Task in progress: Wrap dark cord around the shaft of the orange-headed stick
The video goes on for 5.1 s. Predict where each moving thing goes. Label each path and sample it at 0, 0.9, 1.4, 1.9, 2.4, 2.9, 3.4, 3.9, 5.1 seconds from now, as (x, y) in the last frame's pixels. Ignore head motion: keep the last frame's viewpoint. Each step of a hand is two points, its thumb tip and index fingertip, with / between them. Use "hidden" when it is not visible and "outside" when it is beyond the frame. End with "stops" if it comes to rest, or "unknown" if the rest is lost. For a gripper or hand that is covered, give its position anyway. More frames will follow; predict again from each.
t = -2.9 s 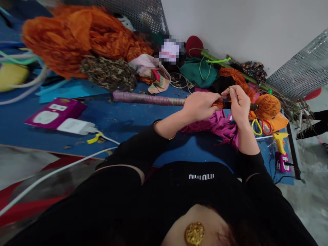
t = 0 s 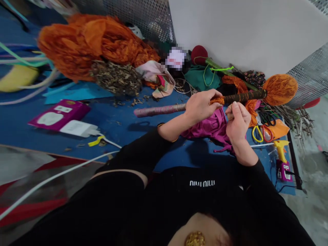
wrapped stick with orange head: (215, 102) (214, 107) (214, 107) (215, 109) (215, 110) (215, 111) (205, 101) (211, 100) (216, 100)
thin dark cord: (229, 103) (228, 104) (228, 104) (230, 104) (230, 106) (232, 107) (240, 104) hidden (226, 103)
left hand: (218, 105)/(221, 98) (218, 108)/(220, 103) (216, 109)/(218, 105) (216, 111)/(220, 102) (216, 113)/(222, 104) (217, 113)/(222, 109) (209, 104)/(215, 100) (215, 104)/(219, 98) (218, 103)/(221, 96)
right hand: (235, 100)/(227, 114) (237, 100)/(227, 105) (233, 98)/(224, 103) (235, 97)/(225, 102) (234, 97)/(225, 103) (238, 95)/(229, 103) (273, 101)/(272, 108) unknown

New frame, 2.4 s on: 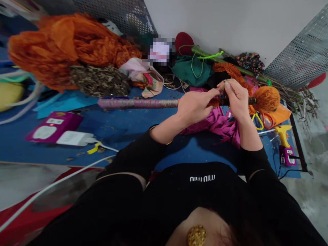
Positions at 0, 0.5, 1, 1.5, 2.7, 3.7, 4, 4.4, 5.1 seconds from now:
wrapped stick with orange head: (209, 102) (209, 103) (197, 93) (201, 91) (208, 90) (208, 98) (209, 101) (209, 103) (197, 91)
thin dark cord: (222, 94) (224, 95) (235, 92) hidden (216, 92) (219, 91) (220, 92) (221, 94) (228, 86)
left hand: (210, 104)/(215, 94) (211, 105)/(216, 99) (200, 96)/(207, 90) (206, 95)/(209, 87) (210, 93)/(213, 85) (213, 101)/(214, 95) (213, 103)/(213, 96) (210, 105)/(217, 94) (202, 95)/(206, 88)
right hand: (224, 83)/(217, 92) (229, 80)/(221, 92) (270, 83)/(270, 91) unknown

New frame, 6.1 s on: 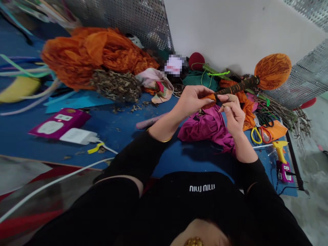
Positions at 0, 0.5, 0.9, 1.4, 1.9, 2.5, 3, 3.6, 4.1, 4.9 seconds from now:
wrapped stick with orange head: (209, 98) (213, 104) (212, 103) (214, 105) (212, 105) (211, 107) (210, 107) (211, 106) (214, 104) (211, 100)
thin dark cord: (221, 98) (226, 104) (224, 102) (225, 103) (223, 103) (221, 104) (220, 105) (221, 104) (224, 103) (228, 95)
left hand: (214, 102)/(215, 96) (219, 107)/(220, 101) (216, 106)/(219, 97) (212, 112)/(217, 104) (218, 113)/(219, 105) (208, 115)/(212, 113) (209, 117)/(211, 115) (216, 114)/(215, 113) (217, 108)/(219, 104) (215, 103)/(216, 101)
right hand: (226, 106)/(220, 112) (232, 100)/(228, 110) (230, 96)/(229, 102) (226, 101)/(229, 102) (221, 103)/(224, 103) (219, 103)/(222, 106) (218, 103)/(223, 109) (220, 102)/(224, 106) (227, 98)/(227, 103) (248, 91)/(246, 88)

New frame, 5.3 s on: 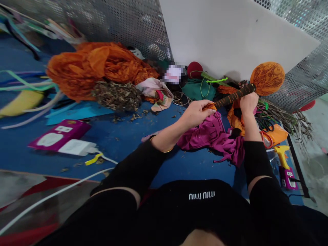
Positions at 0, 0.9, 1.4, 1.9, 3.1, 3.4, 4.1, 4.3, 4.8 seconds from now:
wrapped stick with orange head: (210, 107) (209, 107) (209, 108) (210, 113) (209, 118) (206, 112) (206, 112) (207, 106) (207, 103)
thin dark cord: (225, 102) (220, 107) (218, 109) (220, 111) (223, 110) (227, 110) (227, 112) (226, 105) (217, 103)
left hand: (215, 111)/(216, 109) (212, 111)/(215, 108) (211, 111)/(213, 108) (212, 115)/(214, 112) (213, 119)/(216, 114) (209, 115)/(212, 108) (209, 117)/(212, 111) (211, 111)/(213, 105) (210, 107)/(212, 103)
right hand: (245, 95)/(242, 95) (226, 104)/(223, 112) (221, 110)/(215, 117) (225, 108)/(219, 114) (224, 103)/(220, 110) (238, 100)/(237, 110) (250, 105)/(249, 107) (236, 103)/(236, 104) (223, 109)/(218, 114)

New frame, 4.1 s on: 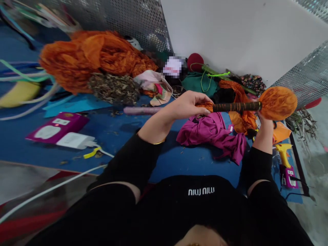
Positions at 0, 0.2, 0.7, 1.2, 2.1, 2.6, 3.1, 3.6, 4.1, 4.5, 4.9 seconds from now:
wrapped stick with orange head: (206, 108) (207, 102) (208, 98) (211, 104) (213, 109) (212, 113) (212, 113) (204, 104) (206, 104) (207, 100) (207, 100)
thin dark cord: (228, 108) (227, 101) (218, 98) (222, 104) (223, 107) (223, 106) (225, 105) (236, 101) (228, 101) (219, 101) (217, 100)
left hand: (210, 113)/(213, 107) (212, 107)/(214, 100) (211, 103)/(213, 98) (215, 107)/(215, 101) (218, 113)/(216, 110) (213, 116)/(213, 108) (213, 116)/(217, 110) (206, 106)/(209, 100) (212, 108)/(214, 102) (213, 104)/(214, 98) (213, 104)/(214, 98)
right hand: (253, 101)/(251, 104) (238, 99)/(237, 100) (223, 105)/(219, 110) (227, 101)/(227, 113) (228, 102)/(222, 108) (226, 97)/(220, 104) (228, 97)/(222, 104) (272, 98)/(271, 104) unknown

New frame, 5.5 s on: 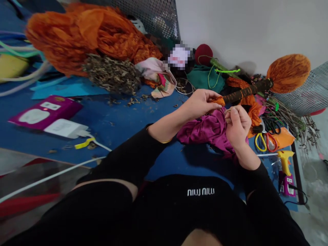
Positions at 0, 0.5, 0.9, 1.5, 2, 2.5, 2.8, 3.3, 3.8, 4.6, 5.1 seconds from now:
wrapped stick with orange head: (217, 103) (218, 106) (218, 110) (219, 113) (218, 113) (211, 103) (207, 106) (213, 95) (219, 93) (223, 108) (226, 105)
thin dark cord: (229, 106) (230, 105) (232, 105) (233, 106) (232, 107) (243, 101) (246, 111) (231, 98) (231, 100) (235, 112) (238, 107)
left hand: (221, 108)/(225, 101) (220, 109)/(222, 104) (223, 114)/(222, 108) (217, 115)/(221, 107) (216, 115)/(223, 111) (214, 105)/(220, 99) (212, 110)/(219, 105) (218, 100)/(221, 94) (223, 99)/(226, 93) (226, 110)/(227, 108) (228, 110)/(231, 102)
right hand: (233, 107)/(227, 119) (238, 107)/(229, 112) (240, 100)/(231, 106) (237, 99)/(230, 107) (236, 100)/(226, 104) (284, 107)/(281, 112) (302, 103)/(298, 108) (253, 94)/(248, 95) (243, 114)/(231, 115) (251, 107)/(233, 105) (250, 98)/(241, 98)

